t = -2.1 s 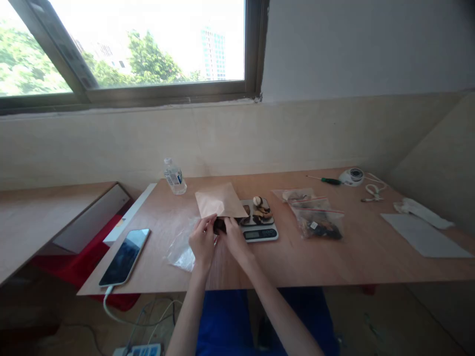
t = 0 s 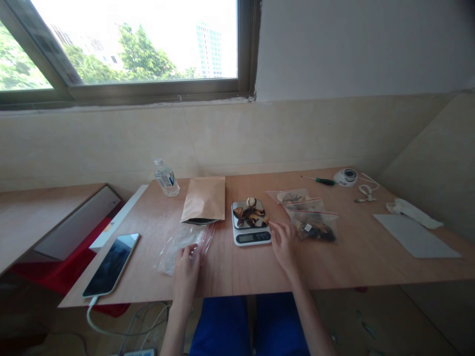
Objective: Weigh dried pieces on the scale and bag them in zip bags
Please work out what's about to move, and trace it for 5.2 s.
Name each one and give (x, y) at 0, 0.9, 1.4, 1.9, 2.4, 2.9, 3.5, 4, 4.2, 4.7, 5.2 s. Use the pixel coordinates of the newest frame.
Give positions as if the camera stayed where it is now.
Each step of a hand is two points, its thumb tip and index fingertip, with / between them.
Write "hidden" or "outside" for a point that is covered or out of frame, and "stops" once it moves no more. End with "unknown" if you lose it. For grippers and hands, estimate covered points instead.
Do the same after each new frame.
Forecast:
clear zip bag: (184, 245) (184, 245) (185, 254) (187, 241) (209, 243) (223, 245) (234, 230) (235, 238) (234, 238) (234, 246) (219, 239)
brown and tan dried slices: (255, 216) (255, 216) (255, 216) (255, 216) (255, 216) (255, 216) (255, 216) (256, 216) (256, 217) (241, 227) (219, 241)
left hand: (199, 250)/(199, 247) (194, 255)/(195, 256) (192, 258)/(192, 262) (191, 250)/(190, 251) (220, 253)/(216, 236) (204, 239)/(204, 244) (216, 225)/(217, 229) (220, 229)/(221, 234) (219, 229)/(220, 234) (221, 230)/(222, 234) (205, 231)/(208, 228)
right hand: (274, 231)/(269, 223) (242, 224)/(241, 223) (273, 227)/(273, 226) (257, 244)/(255, 238) (225, 246)/(216, 243) (249, 231)/(242, 232) (256, 222)/(254, 208) (259, 216)/(252, 209) (261, 210)/(254, 203) (227, 218)/(216, 204) (244, 237)/(242, 233)

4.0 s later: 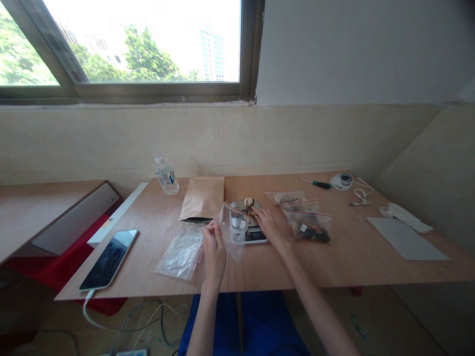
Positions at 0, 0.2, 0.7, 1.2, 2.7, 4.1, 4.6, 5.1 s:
clear zip bag: (232, 230) (232, 231) (231, 237) (218, 232) hidden hidden (227, 237) (229, 237)
round pale dried piece: (249, 202) (249, 202) (249, 202) (249, 202) (249, 202) hidden (249, 202) (233, 202)
brown and tan dried slices: (253, 215) (253, 216) (238, 225) (217, 236) hidden hidden (226, 240) (228, 241)
left hand: (217, 227)/(218, 231) (217, 226)/(218, 231) (218, 227)/(219, 231) (202, 228)/(206, 226) unknown
right hand: (256, 216)/(250, 209) (258, 210)/(252, 203) (225, 216)/(215, 201) (241, 236)/(239, 231) (245, 214)/(244, 212) (240, 210)/(235, 208) (247, 206)/(245, 196) (231, 205)/(233, 192)

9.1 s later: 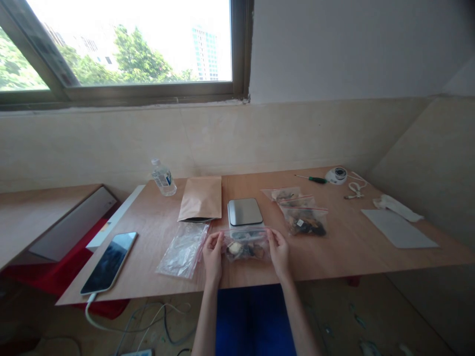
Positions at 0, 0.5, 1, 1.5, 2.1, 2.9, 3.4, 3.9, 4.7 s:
clear zip bag: (246, 245) (246, 245) (246, 245) (247, 246) (248, 247) (247, 249) (248, 250) (246, 251) (248, 255)
left hand: (223, 235)/(223, 235) (224, 235)/(224, 235) (223, 236)/(224, 235) (229, 236)/(231, 235) (230, 237)/(232, 238) (233, 238)/(235, 238) (234, 239)/(234, 238) (236, 241)/(237, 241) (241, 245)/(242, 242)
right hand: (270, 231)/(264, 230) (269, 231)/(266, 230) (270, 232)/(268, 232) (266, 233)/(267, 231) (267, 232)/(265, 232) (262, 234)/(261, 233) (264, 234)/(263, 234) (259, 238)/(256, 236) (256, 242)/(255, 241)

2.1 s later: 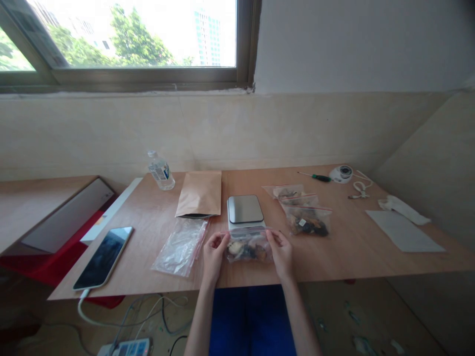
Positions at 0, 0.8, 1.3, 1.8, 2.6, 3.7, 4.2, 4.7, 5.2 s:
clear zip bag: (248, 246) (247, 247) (247, 249) (246, 250) (248, 254) stops
round pale dried piece: (235, 248) (234, 251) (236, 252) (235, 253) hidden hidden hidden hidden (233, 260)
brown and tan dried slices: (251, 252) (250, 253) (250, 255) (249, 255) (250, 259) stops
left hand: (229, 236)/(231, 236) (232, 237)/(234, 236) (233, 238)/(234, 236) (235, 240)/(236, 239) (241, 244)/(242, 241) (245, 247)/(245, 247) (245, 244)/(244, 244) (238, 239)/(243, 245) (220, 235)/(230, 250)
right hand: (268, 232)/(266, 231) (263, 233)/(261, 232) (265, 233)/(263, 233) (259, 237)/(257, 235) (256, 241)/(255, 240) (252, 245)/(250, 245) (250, 242)/(249, 243) (251, 239)/(249, 240) (265, 234)/(259, 243)

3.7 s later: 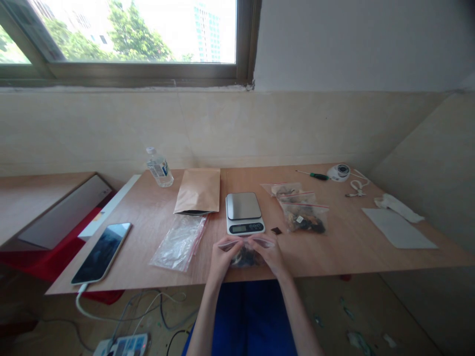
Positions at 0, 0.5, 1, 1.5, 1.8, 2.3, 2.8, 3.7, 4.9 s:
clear zip bag: (246, 253) (244, 252) (243, 250) (243, 252) (248, 252) (317, 232) (312, 221) stops
round pale dried piece: hidden hidden hidden (230, 255) (237, 256) (308, 235) (306, 231) (302, 225) (302, 225)
brown and tan dried slices: (247, 258) (246, 256) (246, 254) (247, 256) (254, 258) (322, 235) (320, 231) (316, 224) (316, 224)
left hand: (243, 243)/(243, 243) (242, 240)/(242, 240) (236, 235)/(241, 241) (218, 231)/(228, 247) (217, 230)/(229, 246) (221, 231)/(238, 242) (207, 230)/(209, 224) (195, 195)/(197, 191) (204, 200)/(206, 195)
right hand: (249, 241)/(248, 242) (248, 238)/(246, 239) (248, 235)/(246, 236) (263, 230)/(256, 240) (277, 228)/(265, 238) (333, 217)/(352, 210) (289, 225)/(293, 212) (229, 205)/(221, 204) (208, 216)/(204, 213)

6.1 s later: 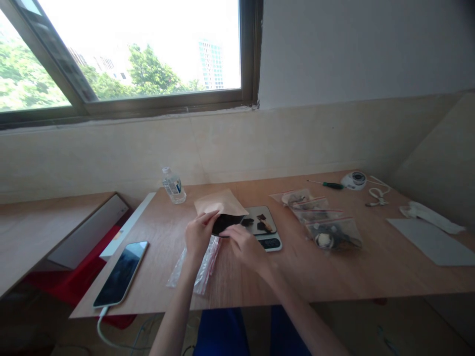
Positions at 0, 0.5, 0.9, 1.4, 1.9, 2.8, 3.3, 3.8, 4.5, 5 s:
left hand: (216, 215)/(218, 211) (219, 219)/(221, 214) (219, 221)/(222, 217) (208, 215)/(210, 212) (206, 218)/(208, 214) (213, 217)/(214, 213) (213, 222)/(216, 218) (211, 221)/(213, 216) (207, 219)/(209, 215) (214, 223)/(215, 219)
right hand: (232, 237)/(220, 236) (216, 222)/(209, 221) (224, 231)/(217, 227) (256, 218)/(253, 215) (249, 215)/(247, 215) (223, 233)/(212, 229) (213, 224)/(207, 216) (220, 233)/(213, 231) (254, 232)/(250, 232) (219, 238)/(210, 230)

